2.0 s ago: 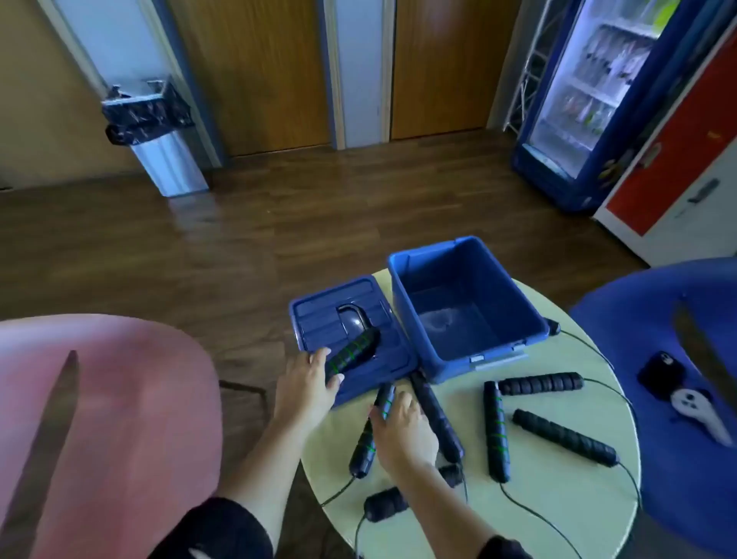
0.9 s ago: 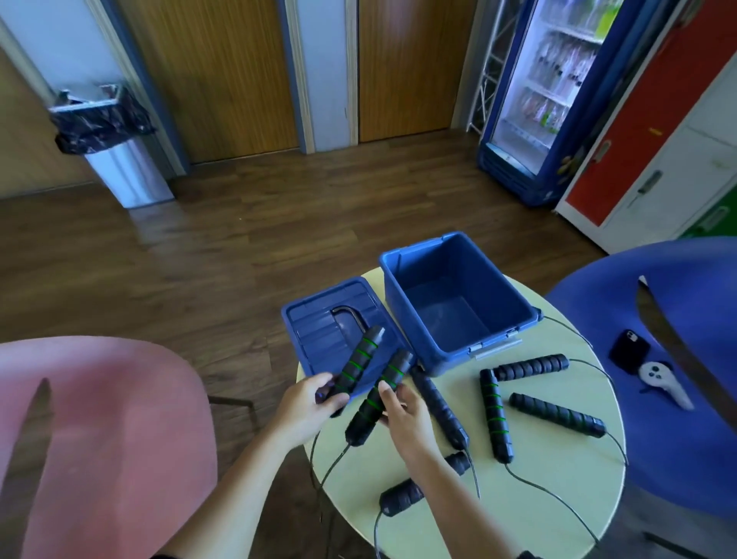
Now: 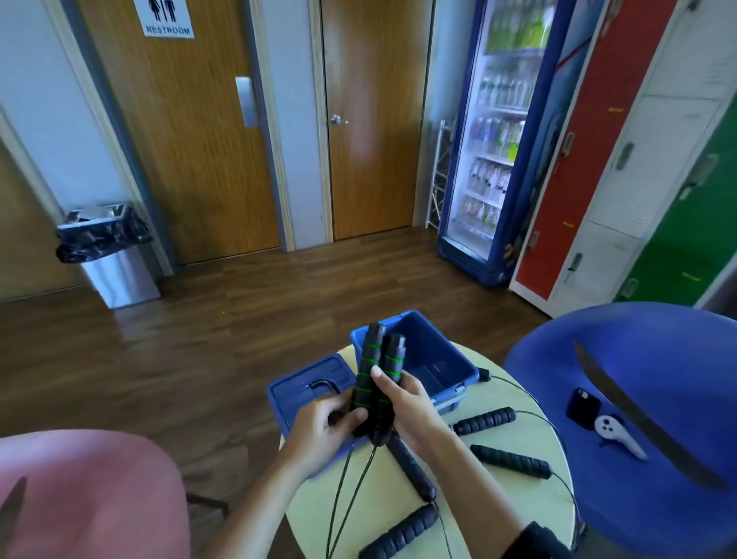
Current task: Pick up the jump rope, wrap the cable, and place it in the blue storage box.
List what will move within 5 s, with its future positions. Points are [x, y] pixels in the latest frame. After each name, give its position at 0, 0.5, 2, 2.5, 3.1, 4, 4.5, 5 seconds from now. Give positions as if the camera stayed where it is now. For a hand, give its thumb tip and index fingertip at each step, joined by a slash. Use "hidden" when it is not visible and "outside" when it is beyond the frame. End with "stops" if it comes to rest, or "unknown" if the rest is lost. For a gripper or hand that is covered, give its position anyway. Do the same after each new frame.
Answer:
jump rope with green-striped black handles: [378, 383] [367, 383] [355, 282] [323, 240] [310, 265] [301, 273] [315, 306] [301, 259]
left hand: [372, 409]/[375, 401] [386, 323]/[384, 322] [378, 335]/[359, 303] [340, 231]/[364, 238] [352, 269]/[348, 266] [349, 287]/[331, 285] [307, 354]/[315, 321] [315, 314]/[318, 272]
right hand: [370, 371]/[364, 376] [351, 366]/[342, 368] [369, 242]/[368, 288] [343, 290]/[347, 337] [383, 316]/[394, 354] [364, 286]/[377, 327] [287, 264]/[308, 248] [339, 258]/[343, 287]

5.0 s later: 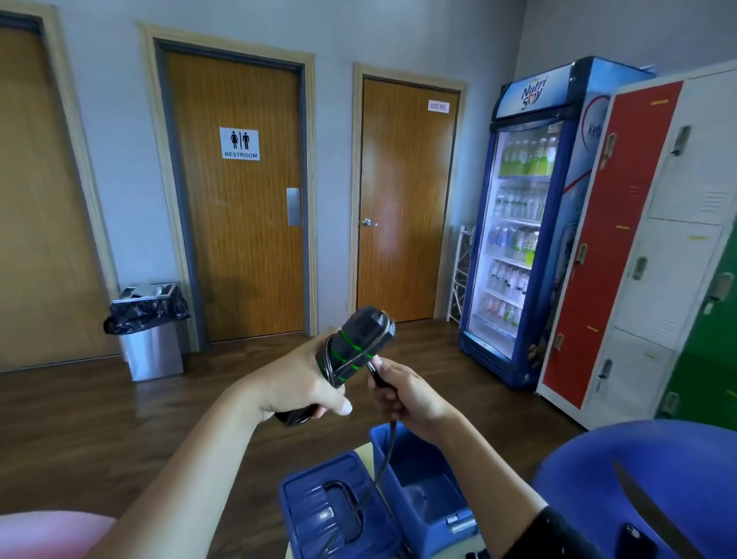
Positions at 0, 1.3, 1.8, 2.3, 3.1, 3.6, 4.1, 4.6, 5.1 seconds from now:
jump rope with green-striped black handles: [340, 361] [362, 381] [348, 330] [351, 345] [362, 313] [361, 319] [379, 362] [364, 328] [343, 322]
left hand: [349, 412]/[354, 374] [362, 434]/[376, 388] [373, 368]/[356, 368] [342, 383]/[340, 344] [389, 349]/[382, 342] [355, 352]/[345, 315] [375, 411]/[397, 363] [386, 370]/[395, 343] [347, 358]/[332, 314]
right hand: [370, 360]/[372, 387] [366, 338]/[377, 346] [379, 348]/[388, 391] [362, 335]/[377, 349] [389, 312]/[408, 353] [380, 324]/[394, 336] [367, 307]/[386, 317] [388, 318]/[398, 358] [392, 355]/[401, 372]

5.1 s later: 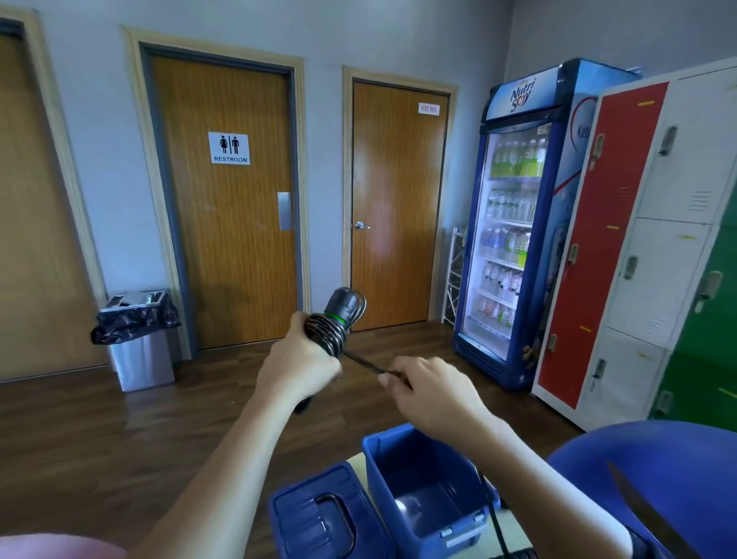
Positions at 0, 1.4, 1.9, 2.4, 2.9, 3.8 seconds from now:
jump rope with green-striped black handles: [327, 334] [333, 356] [378, 382] [386, 387] [370, 407] [371, 428]
left hand: [333, 371]/[317, 325] [366, 396]/[349, 362] [427, 426]/[379, 369] [417, 427]/[410, 376] [402, 424]/[390, 418] [397, 419]/[402, 421]
right hand: [378, 369]/[388, 385] [392, 405]/[413, 429] [369, 376]/[379, 367] [369, 340]/[379, 346] [410, 348]/[386, 366] [402, 387]/[394, 359]

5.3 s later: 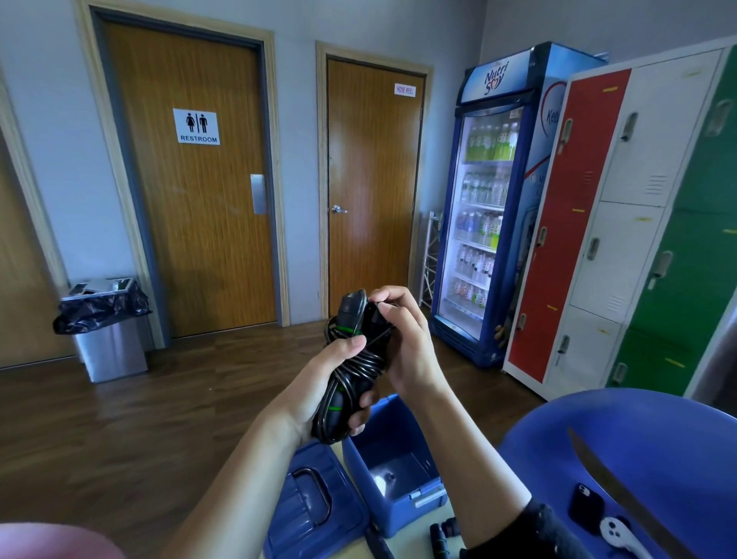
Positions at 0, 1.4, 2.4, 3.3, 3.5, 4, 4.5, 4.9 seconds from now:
jump rope with green-striped black handles: [349, 364] [361, 338] [356, 323] [414, 334] [416, 355] [411, 419] [380, 466] [371, 475]
left hand: [371, 347]/[386, 378] [381, 382]/[350, 313] [332, 274]/[335, 297] [380, 311]/[382, 330] [389, 341]/[393, 358] [370, 418]/[364, 420] [359, 444]/[343, 428] [359, 445]/[341, 429]
right hand: [379, 309]/[375, 305] [353, 290]/[371, 322] [401, 286]/[394, 306] [452, 294]/[448, 316] [430, 335]/[430, 348] [409, 407]/[413, 395] [370, 461]/[378, 438] [360, 461]/[375, 445]

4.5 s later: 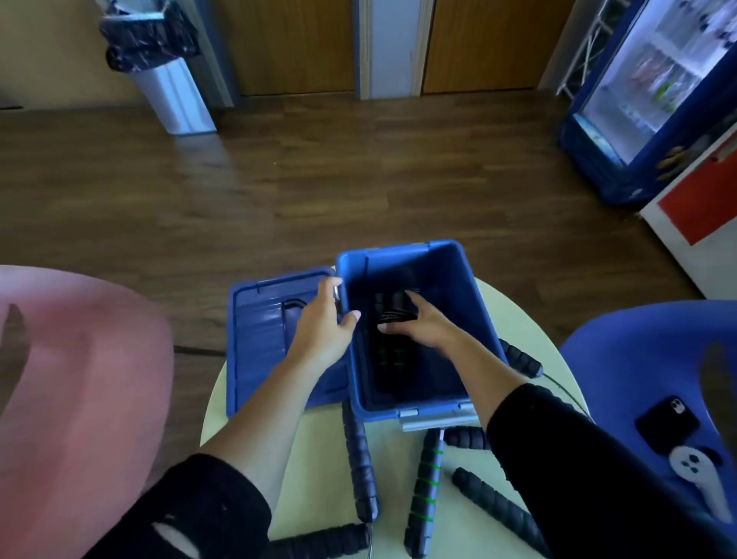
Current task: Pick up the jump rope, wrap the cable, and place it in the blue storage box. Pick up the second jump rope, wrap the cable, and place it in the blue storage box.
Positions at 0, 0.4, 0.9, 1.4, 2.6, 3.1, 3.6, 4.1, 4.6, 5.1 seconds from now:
jump rope with green-striped black handles: [393, 328] [379, 332] [384, 334] [380, 336] [376, 359] stops
jump rope with blue-striped black handles: [358, 484] [358, 484] [358, 484] [358, 484] [339, 506] [308, 518] outside outside hidden hidden
left hand: [356, 308]/[341, 278] [356, 310]/[338, 277] [357, 309]/[340, 278] [358, 312]/[339, 278] outside/[320, 515] [281, 527]/[277, 500] [307, 524]/[308, 509] [344, 512]/[327, 474] unknown
right hand: [375, 327]/[404, 292] [365, 319]/[397, 298] [373, 328]/[402, 303] [374, 329]/[401, 301] [342, 477]/[373, 460] [343, 502]/[352, 496] [324, 554]/[310, 525] outside outside unknown

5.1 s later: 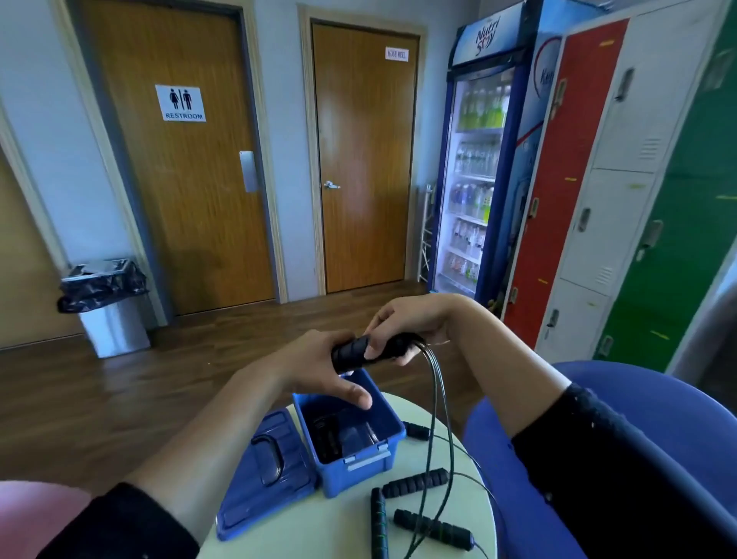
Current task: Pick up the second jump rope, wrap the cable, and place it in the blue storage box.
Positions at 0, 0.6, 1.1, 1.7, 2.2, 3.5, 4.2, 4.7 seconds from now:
jump rope with blue-striped black handles: [366, 350] [323, 297] [338, 294] [337, 308] [327, 309] [303, 270] [272, 296] [218, 261]
left hand: [376, 403]/[360, 365] [329, 285]/[355, 303] [382, 320]/[375, 304] [380, 321]/[391, 331] [355, 349]/[345, 334] [346, 307]/[311, 294] [286, 341]/[290, 314] [226, 287]/[248, 272]
right hand: [364, 355]/[363, 355] [358, 326]/[361, 366] [351, 342]/[359, 400] [374, 309]/[393, 299] [390, 305]/[411, 338] [353, 320]/[360, 352] [274, 262]/[282, 279] [250, 263]/[251, 286]

